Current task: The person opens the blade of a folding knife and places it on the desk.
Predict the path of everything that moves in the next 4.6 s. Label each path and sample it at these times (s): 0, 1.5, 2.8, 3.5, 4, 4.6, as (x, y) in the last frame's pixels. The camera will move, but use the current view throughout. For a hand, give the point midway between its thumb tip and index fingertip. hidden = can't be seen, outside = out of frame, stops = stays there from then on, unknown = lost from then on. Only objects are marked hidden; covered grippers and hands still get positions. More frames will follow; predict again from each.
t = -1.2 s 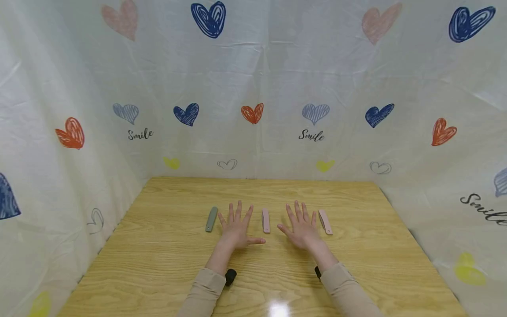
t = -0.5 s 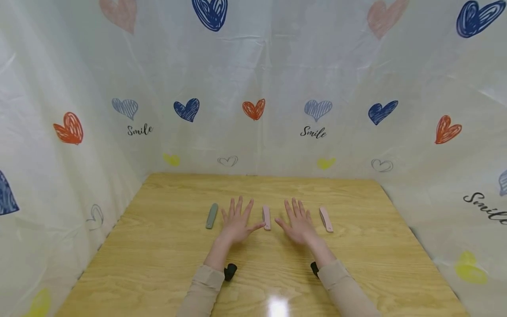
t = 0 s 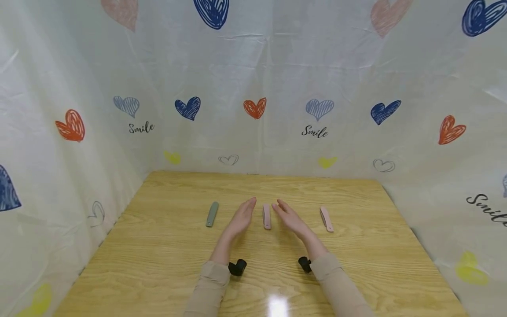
left hand: (253, 200) (262, 215) (264, 214) (264, 213) (263, 213) (260, 211)
right hand: (274, 203) (268, 212) (267, 209) (269, 209) (272, 208) (276, 208)

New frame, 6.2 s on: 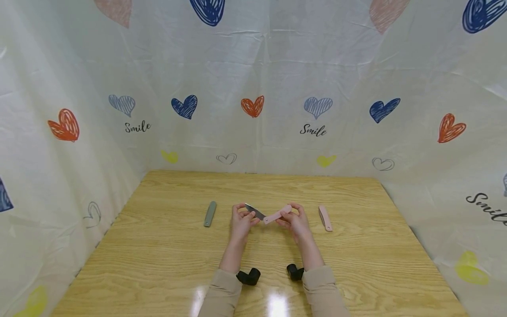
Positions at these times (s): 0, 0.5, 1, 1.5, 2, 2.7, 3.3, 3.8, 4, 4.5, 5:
pink folding knife: (274, 217) (274, 215) (274, 214) (273, 213) (273, 213) (273, 210) (272, 203) (272, 207) stops

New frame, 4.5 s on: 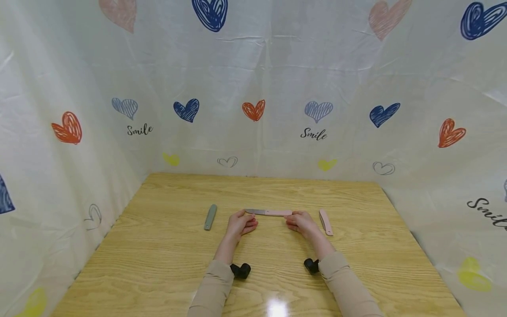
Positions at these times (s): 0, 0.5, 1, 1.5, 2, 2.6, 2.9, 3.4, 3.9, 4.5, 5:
green folding knife: (211, 217) (211, 217) (211, 217) (211, 217) (211, 217) (211, 217) (212, 218) (214, 219) (233, 216) (262, 222) (271, 230)
left hand: (246, 214) (245, 214) (239, 212) (216, 213) (197, 214) (199, 217) (199, 220) (203, 222) (226, 217) (258, 215) (267, 221)
right hand: (288, 216) (288, 215) (276, 214) (241, 216) (222, 215) (214, 220) (216, 220) (221, 219) (234, 209) (260, 211) (268, 218)

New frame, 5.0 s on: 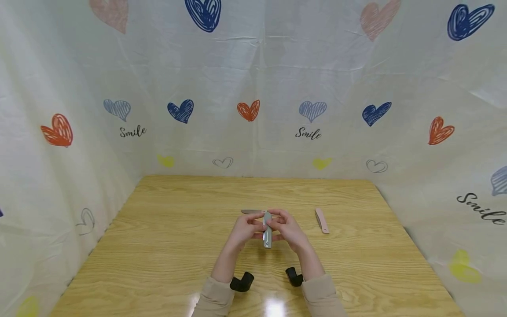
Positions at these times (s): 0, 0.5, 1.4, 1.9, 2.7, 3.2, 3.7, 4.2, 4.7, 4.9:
left hand: (263, 221) (263, 223) (265, 225) (262, 224) (257, 224) (254, 221) (251, 219) (248, 219) stops
right hand: (264, 218) (264, 220) (266, 221) (266, 221) (269, 220) (275, 219) (278, 218) (282, 217) (286, 217) (287, 217)

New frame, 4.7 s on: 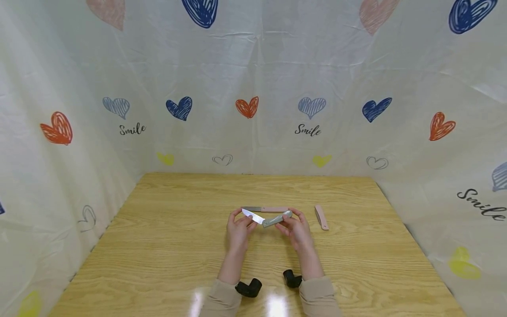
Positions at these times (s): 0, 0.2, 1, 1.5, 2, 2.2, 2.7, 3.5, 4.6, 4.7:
green folding knife: (273, 221) (273, 220) (270, 217) (268, 215) (266, 215) (266, 212) (267, 211) (266, 217) (271, 217) (271, 217)
left hand: (244, 214) (243, 215) (242, 218) (241, 219) (241, 219) (241, 217) (242, 218) (242, 223) (252, 221) (258, 219)
right hand: (285, 214) (286, 214) (287, 216) (287, 216) (286, 216) (285, 215) (285, 217) (284, 221) (291, 217) (297, 215)

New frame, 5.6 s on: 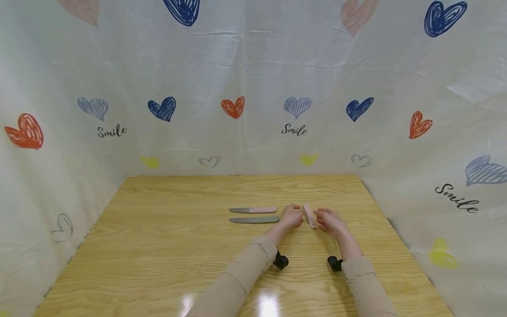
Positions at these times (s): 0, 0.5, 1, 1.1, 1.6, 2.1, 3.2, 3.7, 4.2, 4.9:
pink folding knife: (310, 216) (309, 217) (311, 218) (312, 218) (303, 209) (286, 214) (261, 234) (259, 237) stops
left hand: (301, 211) (303, 216) (306, 218) (306, 217) (300, 207) (283, 210) (257, 225) (255, 229) stops
right hand: (316, 212) (315, 212) (314, 214) (313, 213) (305, 205) (287, 207) (258, 223) stops

